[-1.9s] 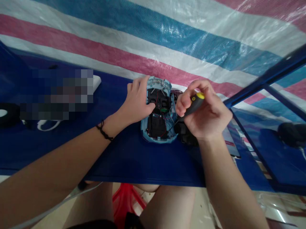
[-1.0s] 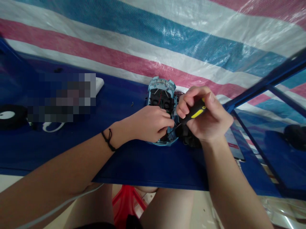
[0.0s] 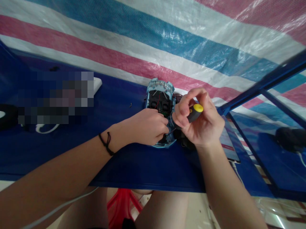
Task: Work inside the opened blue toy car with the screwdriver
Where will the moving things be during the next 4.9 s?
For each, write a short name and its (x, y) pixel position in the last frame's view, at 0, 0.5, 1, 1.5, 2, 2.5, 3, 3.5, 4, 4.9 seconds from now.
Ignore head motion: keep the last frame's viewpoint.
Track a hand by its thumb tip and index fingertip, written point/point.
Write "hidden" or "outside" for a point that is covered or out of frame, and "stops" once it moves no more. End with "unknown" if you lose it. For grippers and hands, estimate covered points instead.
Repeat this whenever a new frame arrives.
black and yellow screwdriver: (188, 118) (183, 114) (185, 113) (185, 115) (184, 117) (185, 116) (186, 117) (186, 120) (182, 117) (185, 117)
right hand: (208, 91)/(190, 98) (200, 89)/(184, 96) (202, 93)/(183, 97) (194, 97)/(184, 96) (195, 96)/(181, 97) (199, 93)/(182, 99) (188, 99)/(182, 98) (192, 100)/(181, 99) (192, 97)/(179, 98) (185, 103)/(191, 86)

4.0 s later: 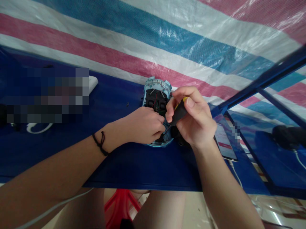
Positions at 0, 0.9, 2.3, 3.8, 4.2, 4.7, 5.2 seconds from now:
black and yellow screwdriver: (177, 115) (181, 115) (182, 113) (179, 112) stops
right hand: (187, 94)/(175, 95) (180, 101)/(186, 83) (197, 87)/(183, 90) (188, 93)/(178, 93) (197, 86)/(178, 93) (193, 90)/(177, 93) (194, 89)/(179, 93)

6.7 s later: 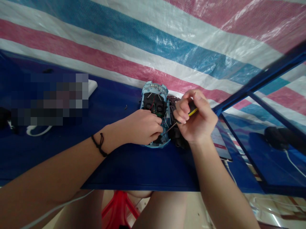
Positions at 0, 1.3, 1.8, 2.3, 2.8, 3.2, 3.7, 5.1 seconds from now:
black and yellow screwdriver: (184, 116) (193, 113) (194, 115) (191, 116) (190, 117) (192, 117) (190, 117) (195, 116)
left hand: (156, 132)/(154, 135) (166, 126)/(158, 126) (139, 90)/(125, 96) (133, 104)/(123, 108) (130, 105)/(127, 108) (127, 101)/(124, 104) (129, 113)/(122, 120) (45, 104)/(30, 77)
right hand: (195, 88)/(188, 99) (214, 90)/(213, 97) (214, 91)/(215, 95) (206, 92)/(209, 94) (200, 98)/(203, 95) (213, 95)/(213, 94) (207, 96)/(208, 94) (212, 94)/(213, 98)

